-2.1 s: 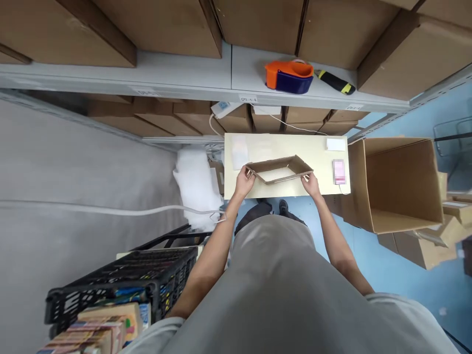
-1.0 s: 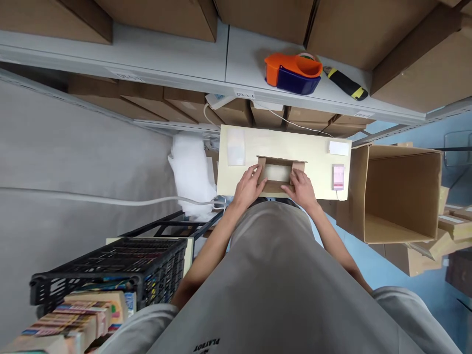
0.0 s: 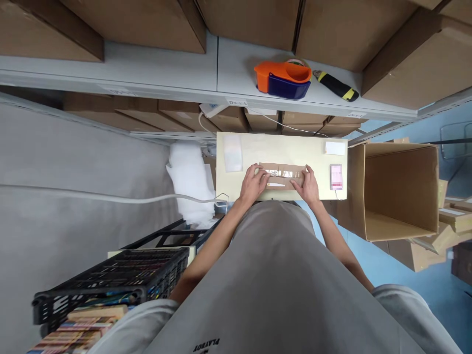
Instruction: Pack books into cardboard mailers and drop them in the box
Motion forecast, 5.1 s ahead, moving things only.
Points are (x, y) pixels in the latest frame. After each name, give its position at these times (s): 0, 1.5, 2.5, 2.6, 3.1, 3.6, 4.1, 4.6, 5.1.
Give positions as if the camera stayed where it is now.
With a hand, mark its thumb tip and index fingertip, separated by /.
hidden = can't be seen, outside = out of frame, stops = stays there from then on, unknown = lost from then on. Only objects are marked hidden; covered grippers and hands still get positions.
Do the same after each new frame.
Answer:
orange and blue tape dispenser: (284, 80) (284, 80) (284, 80) (284, 80) (281, 77) (262, 130) (262, 158) (280, 180) (288, 185)
left hand: (269, 174)/(269, 173) (270, 164)/(260, 154) (269, 148)/(266, 136) (269, 132)/(268, 117) (264, 100)/(268, 85) (266, 152)/(260, 144) (232, 183)/(228, 160) (242, 201)/(241, 198) (253, 221)/(247, 216)
right hand: (291, 180)/(300, 170) (297, 163)/(300, 155) (299, 155)/(298, 145) (300, 137)/(299, 124) (285, 90)/(287, 72) (268, 153)/(265, 129) (258, 179)/(266, 164) (281, 184)/(280, 180) (283, 190)/(284, 184)

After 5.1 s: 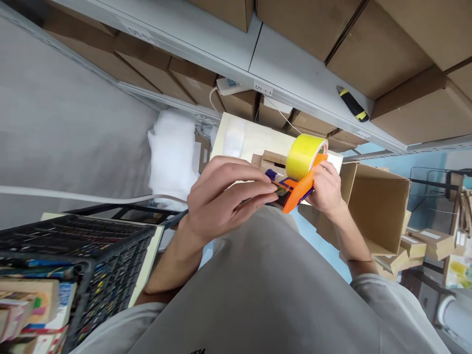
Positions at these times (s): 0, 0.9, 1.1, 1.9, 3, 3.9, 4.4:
small brown cardboard mailer box: (271, 165) (271, 165) (271, 165) hidden (285, 168) (286, 170) (290, 171)
orange and blue tape dispenser: (300, 178) (295, 184) (289, 169) (280, 164) (323, 171) (313, 176) (316, 163)
left hand: (278, 197)/(276, 191) (247, 160)/(245, 163) (249, 153)/(246, 157) unknown
right hand: (294, 182)/(294, 178) (296, 193)/(302, 191) (290, 180)/(298, 180) (280, 170)/(289, 173) (324, 178)/(333, 180) (312, 183)/(316, 183) (318, 168)/(320, 166)

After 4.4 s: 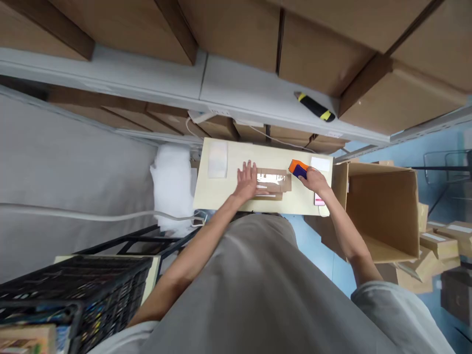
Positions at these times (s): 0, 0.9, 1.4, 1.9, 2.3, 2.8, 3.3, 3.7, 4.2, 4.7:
small brown cardboard mailer box: (269, 184) (260, 184) (262, 181) (265, 184) (268, 177) (265, 177) (265, 175) (266, 177) (265, 178) (268, 175)
orange and blue tape dispenser: (299, 170) (257, 83) stops
left hand: (272, 189)/(258, 162) (252, 149)/(248, 132) (259, 179)/(248, 177) (248, 178)/(248, 180) (246, 179)/(247, 177) (242, 192)/(246, 186) unknown
right hand: (300, 176)/(304, 173) (267, 106)/(274, 85) (266, 179)/(289, 174) unknown

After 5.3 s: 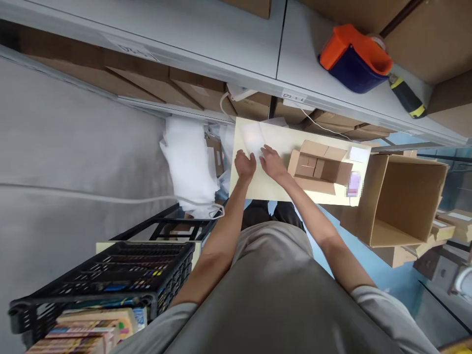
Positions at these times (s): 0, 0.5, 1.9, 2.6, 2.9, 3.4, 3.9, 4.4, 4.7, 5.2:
small brown cardboard mailer box: (319, 168) (319, 168) (319, 168) (321, 170) (316, 167) (318, 166) (310, 171) (312, 168) (319, 174) (317, 176)
book in white foam sleeve: (254, 139) (246, 153) (289, 165) (317, 168) (305, 167) (313, 170) (313, 170) (313, 170) (313, 170) hidden
left hand: (253, 153)/(247, 150) (242, 156)/(241, 158) (276, 154)/(274, 155) (314, 161)/(314, 150) (296, 165)/(297, 154) (294, 167)/(294, 163) (291, 178)/(291, 172) (295, 173)/(286, 156) (299, 166)/(293, 145) (285, 165)/(284, 165)
right hand: (260, 157)/(259, 149) (251, 164)/(249, 159) (296, 170)/(305, 150) (317, 164)/(310, 162) (311, 170)/(302, 164) (342, 174)/(340, 174) (320, 181)/(320, 171) (315, 177)/(317, 168) (314, 172)/(330, 153) (322, 169)/(321, 168)

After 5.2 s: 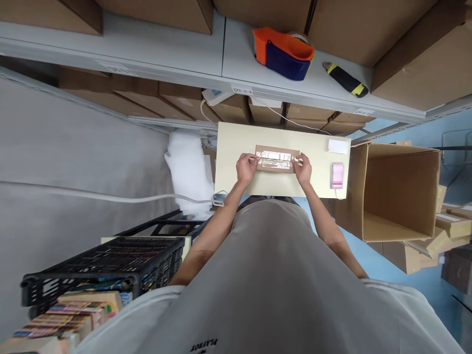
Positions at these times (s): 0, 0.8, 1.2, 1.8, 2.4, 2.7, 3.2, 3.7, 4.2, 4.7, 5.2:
orange and blue tape dispenser: (284, 54) (284, 54) (278, 51) (279, 120) (259, 160) (266, 172) (282, 178) (281, 157) (278, 156) (279, 157) (326, 165)
left hand: (258, 158)/(258, 159) (260, 130)/(263, 131) (265, 73)/(272, 66) (270, 148)/(268, 141) (224, 159)/(226, 136) (244, 169)/(242, 159) (250, 161)/(249, 161) (243, 153)/(241, 155) (252, 155)/(252, 157) (257, 155)/(257, 155) (257, 156)/(257, 156)
right hand: (294, 159)/(295, 159) (296, 130)/(295, 128) (278, 61)/(287, 49) (273, 143)/(267, 126) (259, 178)/(257, 166) (270, 186)/(265, 177) (286, 192)/(289, 187) (284, 165)/(295, 167) (277, 163)/(291, 167) (277, 164)/(290, 168) (326, 169)/(330, 171)

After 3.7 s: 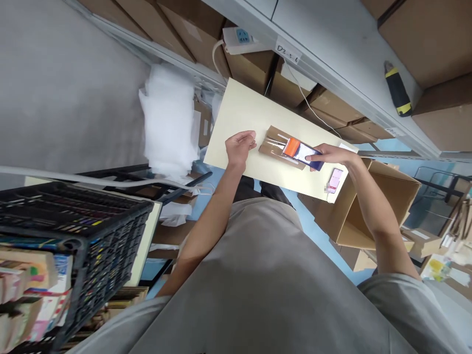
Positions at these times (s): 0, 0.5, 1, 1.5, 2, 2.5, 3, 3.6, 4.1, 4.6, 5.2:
small brown cardboard mailer box: (280, 147) (280, 147) (280, 147) (280, 147) (280, 147) (280, 147) (280, 147) (280, 147) (286, 151) (289, 152) (273, 143)
orange and blue tape dispenser: (302, 152) (296, 150) (298, 151) (337, 173) (329, 170) (319, 169) (359, 84) (355, 41) stops
left hand: (257, 132)/(254, 133) (261, 136)/(260, 138) (269, 138)/(268, 139) (267, 139)/(267, 140) (268, 139)/(267, 140) (268, 139)/(266, 140) (354, 108)/(365, 88) (312, 113)/(321, 95) (281, 146)/(269, 143) (272, 144)/(269, 139) (241, 149)/(248, 142)
right hand: (304, 163)/(309, 167) (295, 157)/(304, 165) (296, 159)/(302, 165) (337, 178)/(336, 180) (324, 177)/(326, 177) (312, 173)/(313, 176) (356, 103)/(356, 97) (356, 55)/(367, 34) (293, 152)/(306, 154) (309, 158)/(308, 157) (282, 171)/(281, 167)

